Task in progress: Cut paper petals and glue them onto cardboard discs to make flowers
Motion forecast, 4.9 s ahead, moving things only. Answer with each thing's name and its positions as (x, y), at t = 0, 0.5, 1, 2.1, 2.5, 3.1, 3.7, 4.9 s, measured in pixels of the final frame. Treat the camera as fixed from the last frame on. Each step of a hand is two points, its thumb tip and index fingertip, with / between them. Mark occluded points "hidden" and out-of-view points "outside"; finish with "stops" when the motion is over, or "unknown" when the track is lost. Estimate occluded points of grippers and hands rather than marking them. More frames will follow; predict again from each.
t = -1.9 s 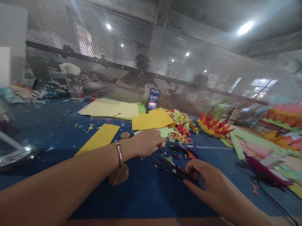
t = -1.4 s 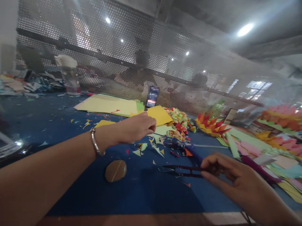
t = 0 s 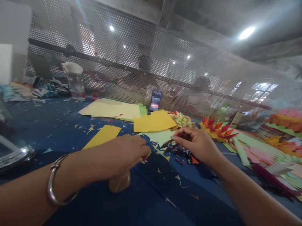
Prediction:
black thread snips: (171, 144) (153, 156) (147, 152) (162, 154) (144, 152) (146, 151) (163, 152) (190, 148)
left hand: (142, 157)/(144, 162) (142, 127)/(145, 128) (142, 134)/(147, 133) (143, 129)/(145, 130) (141, 128)/(144, 129) (143, 130)/(146, 131) (143, 130)/(146, 131) (158, 153)/(161, 154)
right hand: (174, 138)/(174, 140) (154, 149)/(154, 149) (150, 143)/(149, 146) (162, 145)/(163, 151) (146, 144)/(144, 147) (150, 142)/(149, 145) (165, 144)/(165, 150) (188, 136)/(190, 142)

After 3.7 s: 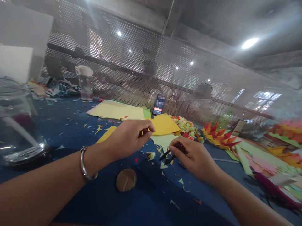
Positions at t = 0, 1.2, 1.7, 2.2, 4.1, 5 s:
black thread snips: (169, 155) (194, 152) (190, 167) (190, 153) (189, 160) (187, 160)
left hand: (150, 133)/(153, 134) (164, 155)/(167, 157) (162, 153)/(167, 154) (129, 124)/(129, 124) (143, 120)/(140, 117) (143, 124)/(141, 119)
right hand: (170, 147)/(170, 153) (192, 141)/(194, 147) (187, 154)/(190, 158) (187, 150)/(186, 152) (183, 159)/(184, 163) (180, 159)/(181, 163)

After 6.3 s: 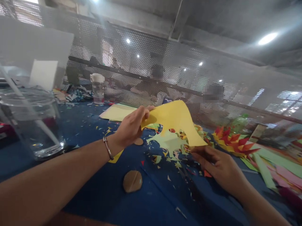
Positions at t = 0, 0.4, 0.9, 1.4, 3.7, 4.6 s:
black thread snips: (198, 161) (191, 160) (191, 165) (200, 162) (197, 163) (194, 171)
yellow paper strip: (116, 157) (116, 157) (116, 157) (116, 157) hidden (140, 166)
yellow paper sheet with cutouts: (175, 118) (145, 124) (141, 126) stops
left hand: (143, 125)/(149, 118) (125, 128)/(134, 123) (128, 138)/(122, 131) (126, 142)/(121, 129) unknown
right hand: (193, 156)/(191, 155) (185, 160)/(184, 160) (185, 165)/(184, 168) (196, 157)/(196, 159) (192, 161)/(193, 167) (187, 170)/(189, 176)

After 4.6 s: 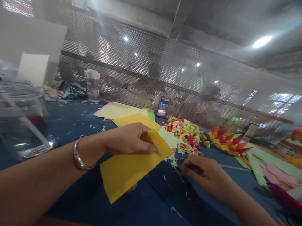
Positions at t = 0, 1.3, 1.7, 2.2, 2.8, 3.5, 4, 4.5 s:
black thread snips: (190, 169) hidden (186, 160) stops
yellow paper strip: (134, 164) (158, 182) (148, 175) (150, 178) (149, 178) (149, 179) (151, 181) (152, 183)
left hand: (157, 153)/(157, 152) (180, 168)/(177, 167) (169, 159)/(166, 159) (168, 161)/(161, 163) (168, 161)/(163, 162) (169, 163)/(165, 164) (176, 162)/(171, 167) (177, 165)/(174, 170)
right hand: (182, 168)/(185, 174) (184, 165)/(180, 170) (186, 161)/(183, 167) (186, 163)/(185, 171) (186, 163)/(187, 171) (185, 163)/(186, 172) (185, 162)/(187, 173) (185, 164)/(188, 175)

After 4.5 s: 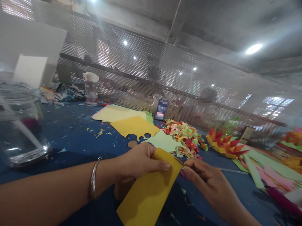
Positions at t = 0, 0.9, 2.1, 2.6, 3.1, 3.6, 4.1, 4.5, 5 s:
yellow paper strip: (150, 188) (149, 192) (150, 197) (149, 196) (153, 197) (151, 198) (152, 197) (152, 198) (154, 198)
left hand: (176, 169)/(172, 174) (175, 172)/(173, 178) (178, 180)/(172, 185) (177, 178)/(175, 181) (178, 173)/(175, 179) (178, 173)/(175, 179) (178, 175)/(176, 179) (179, 175)/(176, 182) (179, 172)/(176, 179)

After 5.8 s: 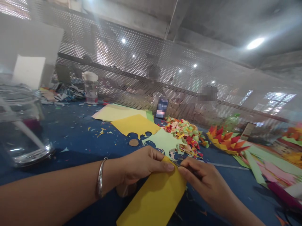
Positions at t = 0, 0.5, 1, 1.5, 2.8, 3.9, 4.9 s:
black thread snips: (179, 165) (179, 165) (179, 166) (178, 166) (177, 167) (182, 168) (187, 178)
yellow paper strip: (155, 196) (155, 196) (154, 197) (155, 198) (147, 198) (119, 142) (120, 140)
left hand: (179, 171)/(175, 177) (179, 170)/(176, 177) (178, 171)/(177, 179) (181, 173)/(177, 180) (179, 175)/(175, 184) (128, 122)/(131, 118) (167, 175)/(166, 172)
right hand: (179, 167)/(184, 179) (179, 168)/(185, 181) (179, 168)/(184, 180) (178, 168)/(183, 180) (177, 169)/(183, 181) (178, 168)/(183, 179) (185, 177)/(192, 184)

